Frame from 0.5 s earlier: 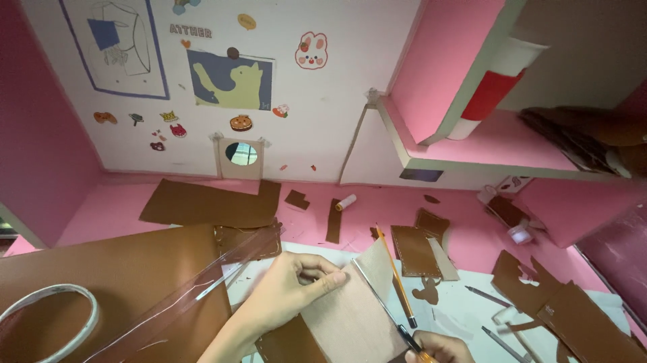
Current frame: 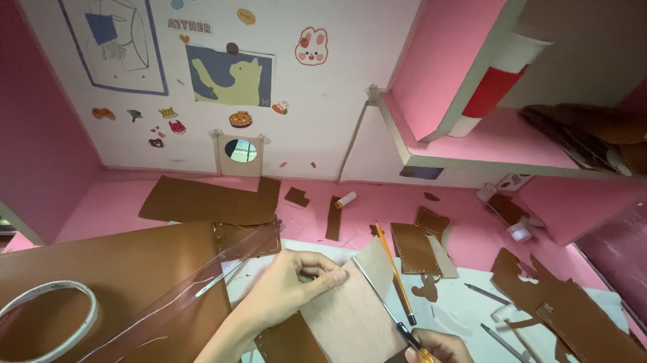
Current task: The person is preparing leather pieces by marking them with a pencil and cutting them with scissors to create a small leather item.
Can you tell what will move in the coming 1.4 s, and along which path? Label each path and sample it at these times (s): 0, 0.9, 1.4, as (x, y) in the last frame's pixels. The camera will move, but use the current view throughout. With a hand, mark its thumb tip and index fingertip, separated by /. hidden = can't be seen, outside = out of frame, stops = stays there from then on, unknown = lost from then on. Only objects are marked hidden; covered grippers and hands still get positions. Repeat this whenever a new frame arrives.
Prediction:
orange-handled scissors: (400, 328) (396, 322) (395, 310)
left hand: (347, 275)/(345, 284) (351, 281)/(349, 291) (355, 286)/(352, 294)
right hand: (400, 347)/(411, 356) (398, 339)/(406, 354) (400, 333)/(400, 343)

